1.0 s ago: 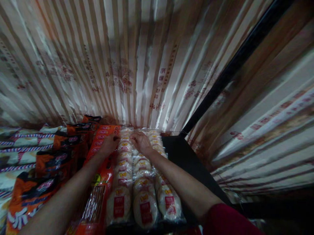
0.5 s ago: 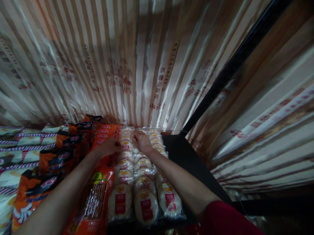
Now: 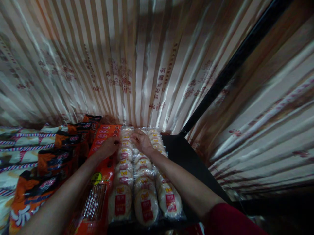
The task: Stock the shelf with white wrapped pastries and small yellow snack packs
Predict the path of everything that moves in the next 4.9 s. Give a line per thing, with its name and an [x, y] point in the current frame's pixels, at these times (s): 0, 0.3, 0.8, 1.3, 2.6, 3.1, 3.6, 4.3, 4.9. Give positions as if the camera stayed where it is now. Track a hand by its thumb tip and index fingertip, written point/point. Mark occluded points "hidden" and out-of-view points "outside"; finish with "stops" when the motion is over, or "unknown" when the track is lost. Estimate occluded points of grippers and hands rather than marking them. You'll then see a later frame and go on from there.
white wrapped rice cracker pack: [120, 203] [120, 203] [120, 203] [120, 203] [120, 203] [120, 203] [120, 203] [120, 203] [121, 192]
left hand: [118, 145]/[121, 146] [119, 145]/[121, 146] [116, 145]/[115, 145] [118, 159]/[119, 159] [116, 155]/[113, 159] [119, 167]/[120, 167] [119, 160]/[119, 163] [116, 182]/[113, 183] [117, 171]/[117, 172]
right hand: [132, 139]/[131, 140] [130, 143]/[130, 144] [131, 143]/[132, 145] [132, 143]/[132, 144] [133, 149]/[132, 151] [133, 149]/[133, 151] [129, 160]/[130, 158] [131, 160]/[131, 161] [131, 161]/[131, 158]

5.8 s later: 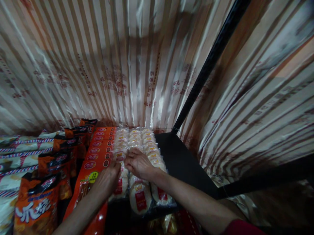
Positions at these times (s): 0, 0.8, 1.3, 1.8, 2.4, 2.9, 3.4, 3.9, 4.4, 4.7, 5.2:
left hand: [118, 169]/[120, 171] [129, 129]/[130, 130] [131, 129]/[131, 131] [131, 128]/[131, 127] [131, 130]/[132, 131] [132, 131]/[132, 133] [132, 131]/[132, 130] [132, 137]/[134, 137] [132, 136]/[133, 136] [133, 134]/[133, 135] [132, 135]/[132, 138]
right hand: [126, 166]/[128, 168] [140, 126]/[139, 128] [139, 128]/[138, 129] [140, 127]/[139, 128] [139, 128]/[139, 129] [139, 128]/[138, 128] [141, 130]/[139, 131] [141, 130]/[139, 131] [139, 132]/[138, 132] stops

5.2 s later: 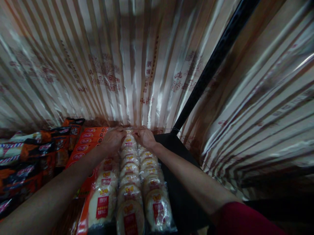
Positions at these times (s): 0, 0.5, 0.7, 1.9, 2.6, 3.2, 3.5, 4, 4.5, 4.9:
left hand: [124, 137]/[124, 140] [124, 145]/[125, 146] [124, 144]/[124, 145] [124, 148]/[124, 150] [123, 148]/[123, 149] [125, 156]/[125, 158] [125, 160]/[124, 162] [125, 155]/[124, 155] [125, 158]/[125, 159] [125, 173]/[124, 173]
right hand: [135, 135]/[132, 135] [135, 135]/[133, 136] [135, 135]/[133, 136] [135, 140]/[133, 142] [134, 141]/[133, 141] [136, 147]/[134, 149] [136, 147]/[134, 149] [134, 151]/[133, 151] [136, 154]/[134, 156] [135, 155]/[134, 155]

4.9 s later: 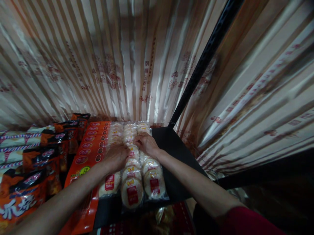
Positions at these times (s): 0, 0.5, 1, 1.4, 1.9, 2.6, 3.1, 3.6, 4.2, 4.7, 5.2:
left hand: [128, 157]/[127, 158] [128, 157]/[127, 158] [129, 156]/[127, 158] [129, 156]/[127, 157] [126, 156]/[126, 159] [126, 154]/[127, 156] [126, 151]/[127, 153] [126, 151]/[127, 153] [128, 162]/[126, 163] [127, 162]/[127, 162] unknown
right hand: [136, 143]/[135, 144] [135, 143]/[135, 144] [135, 143]/[134, 142] [132, 156]/[133, 156] [132, 155]/[132, 154] [133, 153]/[132, 153] [133, 150]/[133, 150] stops

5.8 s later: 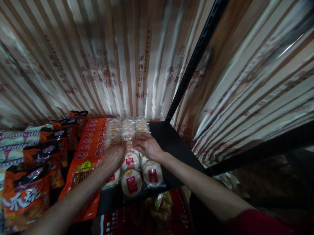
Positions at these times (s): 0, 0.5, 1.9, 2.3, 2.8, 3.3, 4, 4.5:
white wrapped rice cracker pack: [132, 183] [132, 183] [132, 188] [130, 178] [131, 173] [129, 174] [129, 177] [129, 177]
white wrapped rice cracker pack: [130, 161] [130, 161] [130, 161] [131, 159] [131, 157] [134, 154] stops
left hand: [125, 149]/[123, 148] [126, 163]/[124, 165] [123, 170]/[125, 170] [125, 161]/[126, 163] [126, 157]/[127, 157] [128, 155]/[129, 157] [136, 128]/[137, 131] [134, 117]/[136, 118]
right hand: [134, 148]/[134, 148] [134, 147]/[135, 148] [133, 147]/[134, 147] [133, 147]/[133, 147] [133, 154]/[134, 153] [135, 178]/[133, 174] [151, 121]/[149, 120] [146, 118]/[145, 119]

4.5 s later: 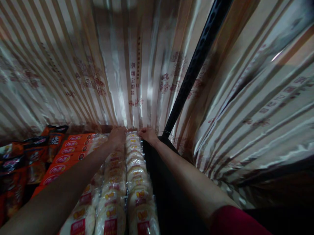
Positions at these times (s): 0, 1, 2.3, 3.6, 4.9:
left hand: [124, 133]/[127, 134] [125, 133]/[127, 133] [125, 136]/[126, 137] [128, 141]/[128, 142] [124, 140]/[126, 141]
right hand: [139, 133]/[138, 134] [140, 131]/[139, 132] [139, 134]/[140, 136] [139, 134]/[139, 136] [139, 138]/[139, 141]

